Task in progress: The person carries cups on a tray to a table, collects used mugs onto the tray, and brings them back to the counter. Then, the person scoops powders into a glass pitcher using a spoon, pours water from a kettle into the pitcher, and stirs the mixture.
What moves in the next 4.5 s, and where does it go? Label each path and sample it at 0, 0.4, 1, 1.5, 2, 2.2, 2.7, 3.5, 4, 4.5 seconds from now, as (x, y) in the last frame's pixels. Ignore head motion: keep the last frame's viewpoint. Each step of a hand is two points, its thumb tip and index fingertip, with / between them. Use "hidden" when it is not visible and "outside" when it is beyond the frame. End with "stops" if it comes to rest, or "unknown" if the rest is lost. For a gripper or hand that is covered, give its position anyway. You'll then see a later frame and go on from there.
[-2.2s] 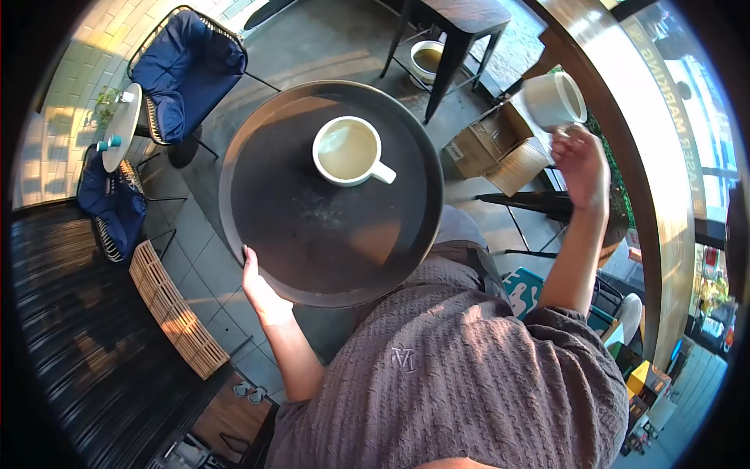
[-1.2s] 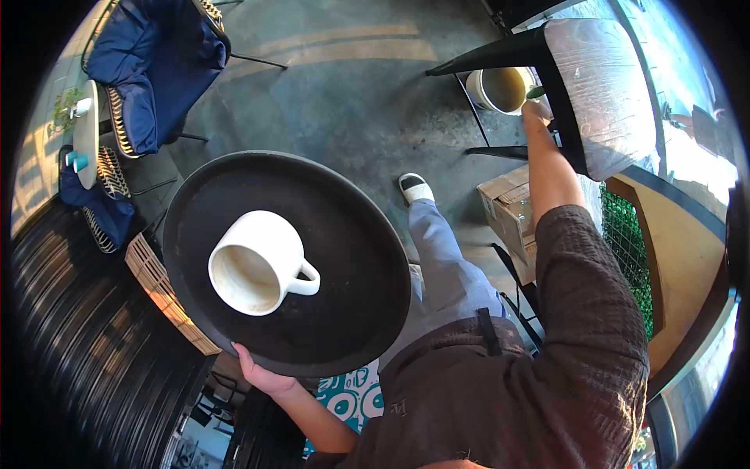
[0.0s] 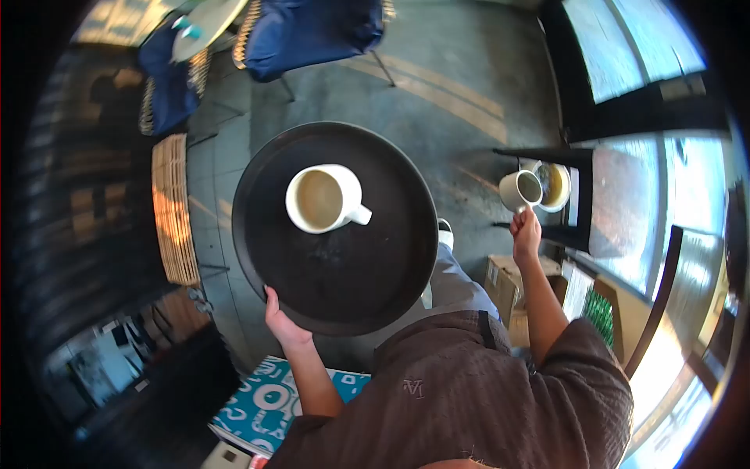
round dark serving tray: (335, 229) (251, 285) (209, 332) (162, 313) (153, 337) (155, 348) (153, 381) (163, 413) (184, 437) (197, 451)
white mug with cream interior: (325, 198) (236, 245) (189, 305) (147, 294) (139, 322) (141, 335) (139, 369) (156, 408) (177, 432) (194, 449)
white mug with gray interior: (521, 190) (340, 299) (198, 369) (175, 334) (163, 348) (165, 358) (160, 389) (169, 420) (188, 441) (198, 453)
left hand: (269, 287)/(283, 268) (221, 332)/(228, 312) (206, 368)/(208, 353) (172, 358)/(172, 345) (170, 373)/(169, 360) (170, 382)/(168, 371) (165, 411)/(167, 407) (176, 430)/(181, 431) (194, 449)/(199, 450) (203, 458)/(209, 458)
right hand: (530, 206)/(524, 219) (369, 332)/(380, 334) (202, 372)/(215, 371) (132, 307)/(132, 302) (122, 303)/(130, 303) (127, 315)/(132, 309) (130, 348)/(133, 343) (149, 399)/(150, 398) (172, 428)/(175, 428) (192, 449)/(194, 449)

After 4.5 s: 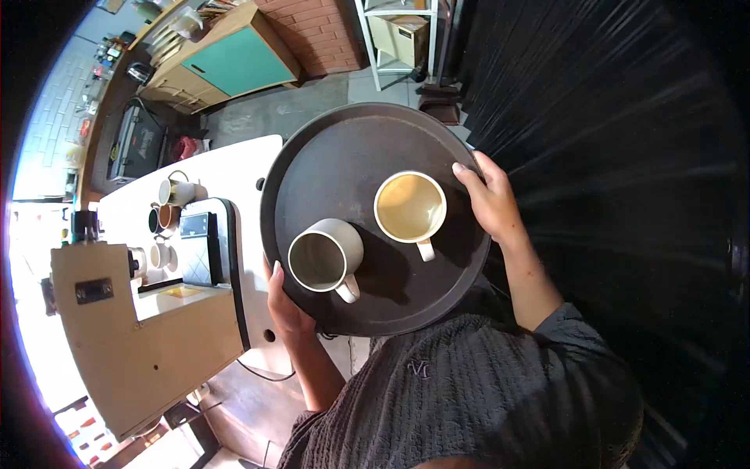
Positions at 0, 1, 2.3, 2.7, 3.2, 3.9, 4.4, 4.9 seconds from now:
round dark serving tray: (375, 219) (390, 32) (207, 48) (167, 88) (139, 115) (130, 183) (140, 201) (138, 211)
white mug with cream interior: (410, 208) outside (198, 18) (154, 63) (123, 99) (110, 172) (116, 196) (116, 208)
white mug with gray interior: (325, 256) (354, 27) (187, 56) (152, 95) (129, 115) (123, 181) (134, 197) (131, 207)
left hand: (278, 267)/(277, 241) (306, 28)/(306, 28) (166, 75)/(168, 81) (140, 114)/(143, 123) (124, 125)/(127, 135) (118, 185)/(128, 198) (130, 198)/(149, 208) (129, 208)/(142, 211)

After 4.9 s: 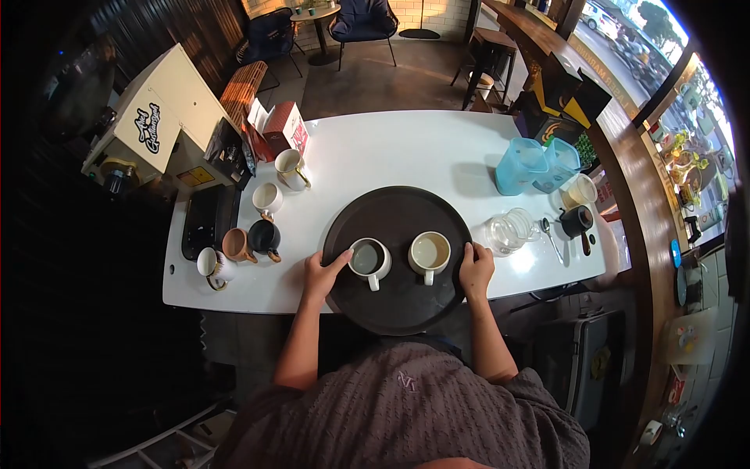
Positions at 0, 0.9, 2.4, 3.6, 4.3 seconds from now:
round dark serving tray: (398, 260) (399, 241) stops
white mug with cream interior: (429, 253) (432, 233) (300, 210) (293, 205) (293, 205)
white mug with gray interior: (369, 259) (374, 235) (249, 292) (243, 278) (241, 278)
left hand: (346, 253)/(333, 254) (378, 254)/(379, 261) (238, 312)/(248, 316) (235, 296)/(233, 296) (340, 263)/(327, 253)
right hand: (470, 245)/(472, 243) (444, 255)/(443, 253) (306, 220)/(305, 233) (336, 213)/(342, 219) (450, 249)/(473, 230)

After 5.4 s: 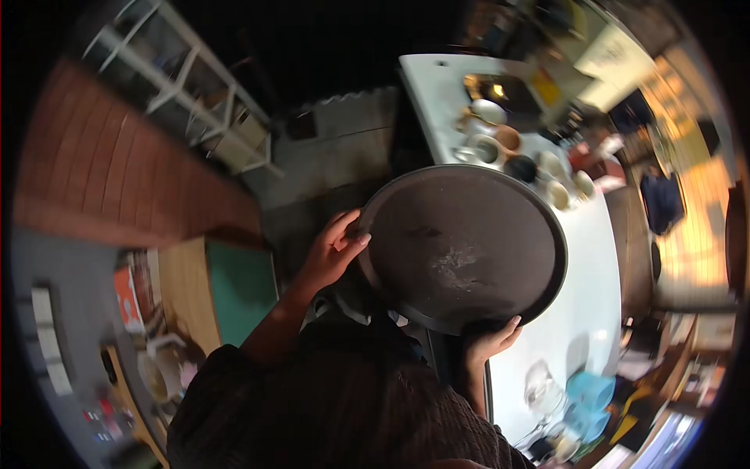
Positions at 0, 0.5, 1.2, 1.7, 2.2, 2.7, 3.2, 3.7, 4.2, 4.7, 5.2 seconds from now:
round dark serving tray: (462, 250) (241, 234) (211, 280) (203, 285) (194, 288) (195, 284) (195, 284) (195, 284) hidden hidden hidden
left hand: (361, 237)/(361, 214) (188, 286)/(191, 277) (200, 330)/(202, 327) (194, 333)/(198, 329) (174, 329)/(181, 329) (171, 292)/(181, 300) (221, 269)/(229, 279) (389, 284)/(402, 265) (493, 292)/(480, 300) (510, 281)/(497, 281) (510, 286)/(504, 288)
right hand: (518, 321)/(513, 309) (287, 223)/(290, 223) (195, 233)/(202, 225) (181, 247)/(182, 237) (178, 250)/(181, 237) (220, 211)/(221, 207) (339, 252)/(341, 252) (502, 336)/(505, 334) (536, 360)/(539, 358) (539, 406)/(557, 424) (538, 412)/(551, 429)

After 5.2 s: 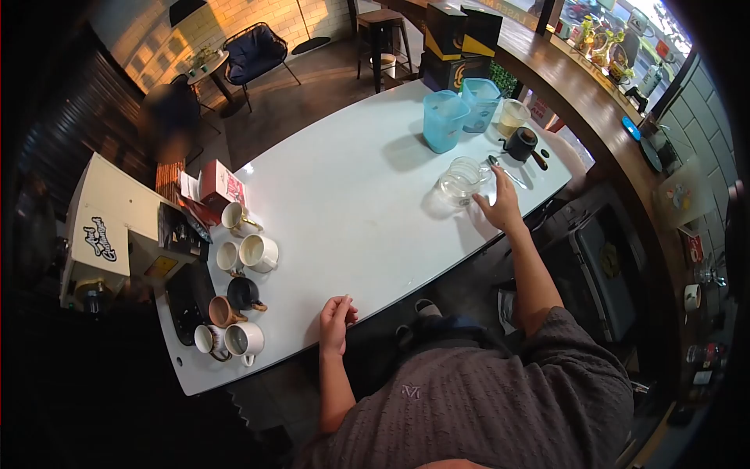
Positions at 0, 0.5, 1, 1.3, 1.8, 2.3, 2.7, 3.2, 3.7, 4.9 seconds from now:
clear glass pitcher: (461, 182) (462, 180) (468, 177) (468, 177) (468, 177) (454, 194) (433, 203) (439, 181) (452, 184) (441, 182)
long metal spoon: hidden hidden (501, 96) (501, 96) (501, 96) (501, 96) (501, 96) (501, 96) (497, 93) (478, 89)
left hand: (346, 298)/(351, 301) (369, 273)/(372, 280) (491, 203)/(487, 203) (504, 195)/(501, 205) (496, 188)/(494, 195) (452, 216)/(460, 227) (428, 229)/(438, 239) (440, 205)/(449, 213) (450, 208)/(458, 216) (440, 204)/(449, 213)
right hand: (477, 194)/(493, 168) (478, 196)/(492, 174) (558, 148)/(559, 138) (569, 148)/(569, 141) (559, 150)/(558, 144) (535, 184)/(535, 178) (520, 161)/(518, 158) (543, 121)/(541, 121) (502, 91)/(505, 86) (501, 76)/(496, 78)

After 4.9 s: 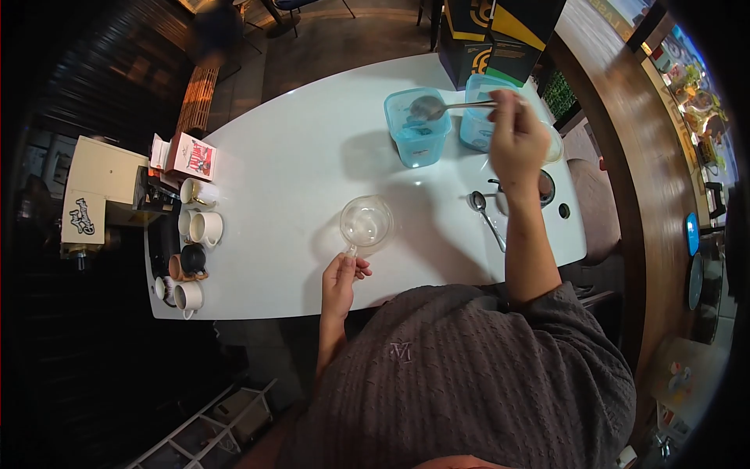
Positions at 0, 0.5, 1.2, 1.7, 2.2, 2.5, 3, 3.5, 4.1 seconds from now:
clear glass pitcher: (367, 224) (371, 230) (366, 227) (365, 229) (364, 234) (367, 236) (377, 227) (400, 225) (397, 234)
long metal spoon: (462, 106) (434, 122) (436, 120) (445, 110) (448, 111) (467, 109) (466, 170) (547, 182) (561, 153)
left hand: (349, 255)/(363, 264) (354, 261)/(367, 273) (354, 263)/(364, 280) (349, 260)/(359, 277) (350, 263)/(361, 279) (353, 265)/(365, 280) (361, 256)/(372, 272) (383, 263)/(396, 270) (374, 268)/(379, 285)
right hand: (502, 97)/(496, 96) (437, 105)/(439, 105) (443, 96)/(443, 101) (474, 89)/(470, 94) (490, 91)/(480, 99) (517, 98)/(501, 105) (535, 179)/(515, 176) (596, 243)/(582, 223) (589, 152)/(583, 151)

